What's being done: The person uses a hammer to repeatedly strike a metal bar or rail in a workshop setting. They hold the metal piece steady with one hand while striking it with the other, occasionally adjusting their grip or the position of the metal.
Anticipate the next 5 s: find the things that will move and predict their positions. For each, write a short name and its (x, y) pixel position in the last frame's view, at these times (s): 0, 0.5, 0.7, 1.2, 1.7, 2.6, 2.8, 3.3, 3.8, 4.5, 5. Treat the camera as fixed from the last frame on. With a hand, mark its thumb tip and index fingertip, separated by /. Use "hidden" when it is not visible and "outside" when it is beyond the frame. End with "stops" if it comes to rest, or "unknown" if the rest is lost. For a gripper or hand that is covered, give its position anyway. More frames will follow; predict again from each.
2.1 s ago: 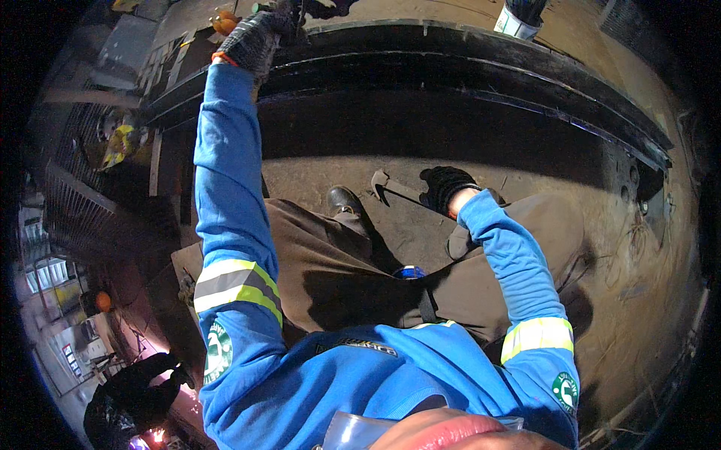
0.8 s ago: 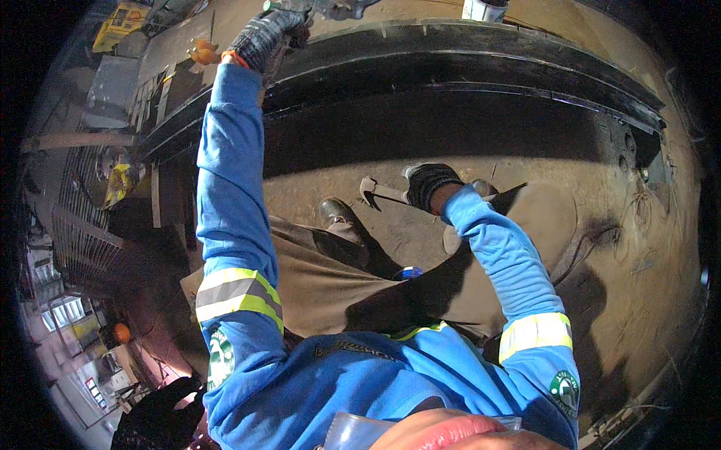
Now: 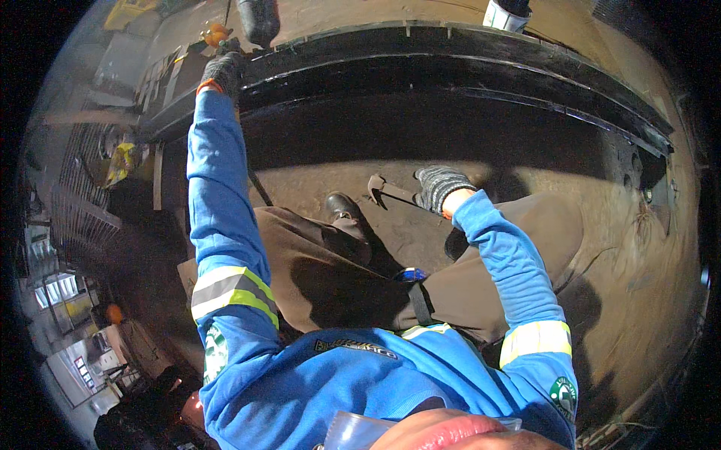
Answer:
paint spray gun with cup: (248, 40) (322, 24) (335, 17) (247, 83) (253, 97) (283, 88) (309, 75) (313, 77) (234, 97) (365, 65) (403, 69)
long black steel beam: (415, 58) (415, 58) (415, 58) (412, 59) (401, 57) (393, 68) stops
left hand: (244, 66)/(243, 61) (282, 55)/(292, 46) (290, 54)/(298, 40) (245, 122)/(248, 106) (255, 138)/(259, 130) (274, 123)/(278, 114) (282, 111)/(286, 108) (284, 113)/(294, 105) (229, 126)/(233, 124) (329, 87)/(343, 85) (359, 76)/(369, 69)
right hand: (419, 195)/(424, 175) (431, 188)/(437, 168) (466, 114)/(477, 86) (490, 58)/(485, 33) (491, 84)/(490, 45) (392, 215)/(392, 193) (393, 219)/(394, 198) (394, 218)/(396, 200) (401, 212)/(401, 205) (404, 215)/(405, 199) (413, 209)/(418, 197)

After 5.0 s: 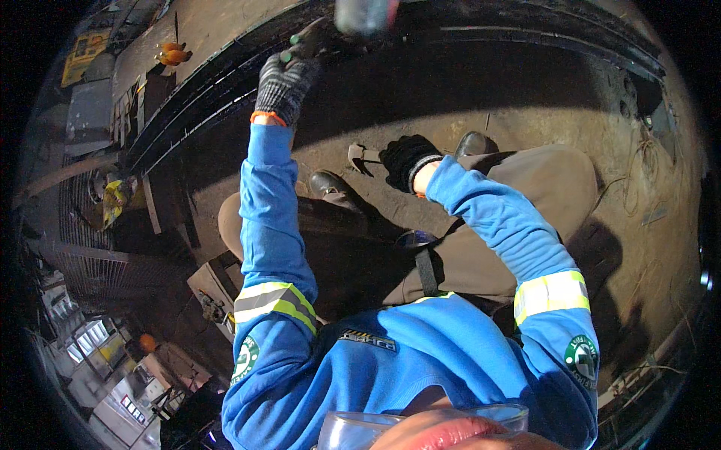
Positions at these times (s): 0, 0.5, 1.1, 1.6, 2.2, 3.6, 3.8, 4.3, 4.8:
paint spray gun with cup: (338, 34) (231, 69) (312, 21) (235, 63) (198, 93) (251, 61) (288, 21) (280, 21) (192, 72)
left hand: (294, 54)/(303, 45) (228, 99)/(231, 87) (281, 66)/(279, 51) (229, 99)/(229, 84) (206, 129)/(207, 124) (243, 89)/(243, 71) (256, 65)/(257, 47) (253, 36)/(258, 23) (196, 95)/(199, 87)
right hand: (389, 173)/(393, 159) (392, 178)/(396, 166) (387, 176)/(390, 165) (382, 176)/(382, 161) (385, 182)/(389, 169) (386, 179)/(383, 164) (375, 173)/(373, 162) (342, 181)/(338, 172) (334, 174)/(338, 169)

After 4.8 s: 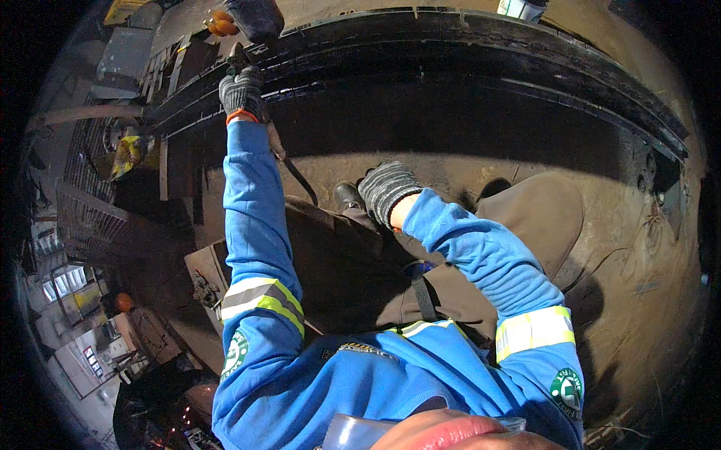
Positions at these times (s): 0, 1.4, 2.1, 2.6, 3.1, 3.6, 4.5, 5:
paint spray gun with cup: (250, 47) (253, 34) (418, 0) (276, 31) (306, 23) (401, 2) (225, 75) (245, 85)
left hand: (248, 73)/(252, 65) (252, 65)/(254, 57) (381, 21)/(390, 14) (267, 53)/(271, 52) (291, 48)/(296, 41) (345, 25)/(365, 19) (223, 113)/(227, 104) (251, 129)/(254, 124)
right hand: (373, 194)/(377, 190) (379, 194)/(381, 190) (372, 193)/(375, 188) (373, 196)/(380, 190) (372, 195)/(369, 189) (384, 179)/(387, 164) (511, 49)/(505, 18) (514, 61)/(509, 26)

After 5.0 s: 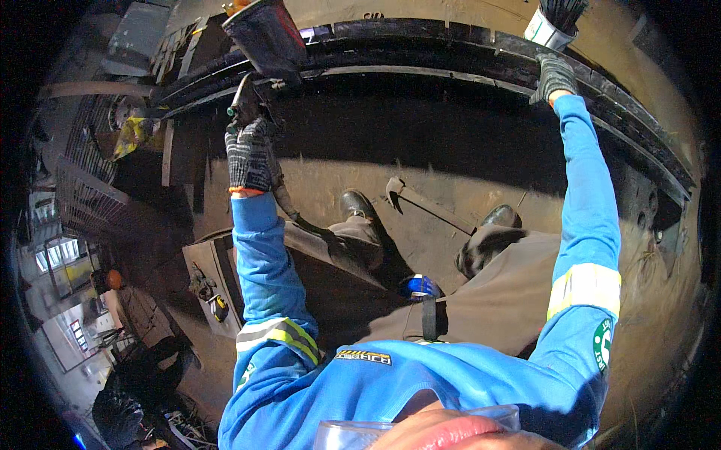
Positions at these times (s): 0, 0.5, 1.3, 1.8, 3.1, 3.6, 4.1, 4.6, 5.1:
paint spray gun with cup: (266, 81) (267, 91) (272, 95) (247, 98) (338, 79) (304, 85) (430, 83) (444, 93) (283, 84)
long black steel beam: (439, 54) (430, 55) (423, 60) (438, 71) stops
left hand: (268, 129)/(271, 123) (278, 135)/(277, 132) (281, 143)/(283, 136) (269, 127)/(271, 126) (325, 113)/(331, 103) (298, 111)/(299, 111) (388, 102)/(401, 97) (402, 97)/(417, 74) (298, 119)/(294, 109)
right hand: (540, 90)/(541, 54) (534, 104)/(540, 65) (530, 107)/(541, 80) (507, 141)/(520, 115) (423, 235)/(430, 224) (419, 237)/(425, 223) (425, 230)/(427, 219) (423, 222)/(425, 214) (419, 234)/(421, 228)

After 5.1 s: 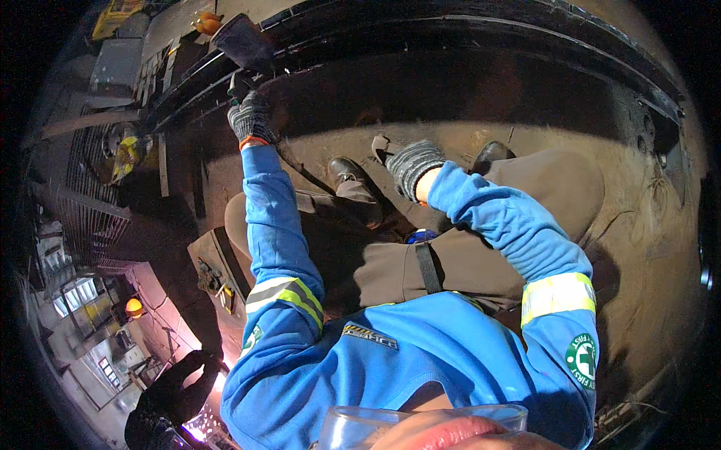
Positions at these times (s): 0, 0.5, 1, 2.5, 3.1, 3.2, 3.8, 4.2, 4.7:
paint spray gun with cup: (248, 70) (286, 55) (374, 35) (375, 17) (230, 74) (217, 71) (273, 11) outside (248, 31)
left hand: (267, 97)/(263, 90) (292, 93)/(291, 88) (346, 73)/(346, 61) (345, 40)/(350, 25) (244, 102)/(241, 98) (232, 102)/(231, 103) (260, 50)/(263, 36) (280, 35)/(284, 22) (245, 50)/(247, 45)
right hand: (400, 173)/(402, 169) (404, 169)/(401, 161) (394, 164)/(396, 153) (398, 162)/(396, 154) (402, 179)/(400, 172) (398, 178)/(397, 173) (398, 168)/(382, 150) (392, 164)/(386, 151) (405, 172)/(406, 165)

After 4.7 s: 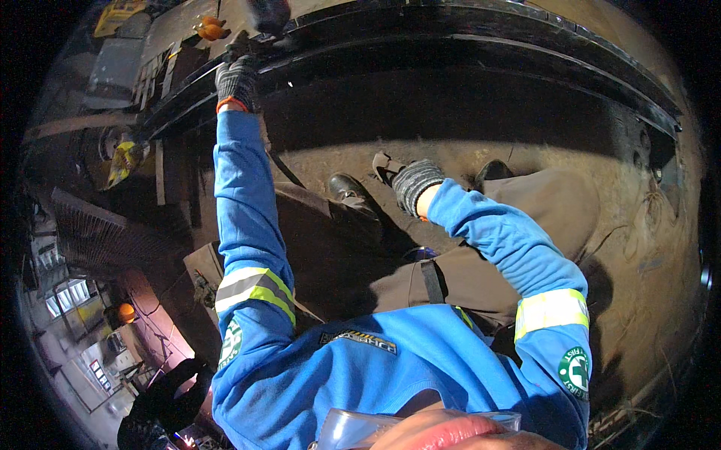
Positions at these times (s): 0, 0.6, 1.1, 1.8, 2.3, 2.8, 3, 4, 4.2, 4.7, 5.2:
paint spray gun with cup: (257, 38) (326, 12) outside (265, 41) (267, 47) (279, 44) (250, 59) outside outside (307, 1) (299, 3)
left hand: (253, 58)/(255, 53) (301, 47)/(304, 31) (372, 22)/(375, 18) (253, 64)/(258, 55) (252, 71)/(257, 62) (258, 76)/(261, 71) (246, 87)/(246, 82) (329, 17)/(335, 10) (349, 0)/outside (287, 21)/(285, 17) (288, 21)/(277, 23)
right hand: (410, 193)/(411, 185) (403, 186)/(399, 176) unknown

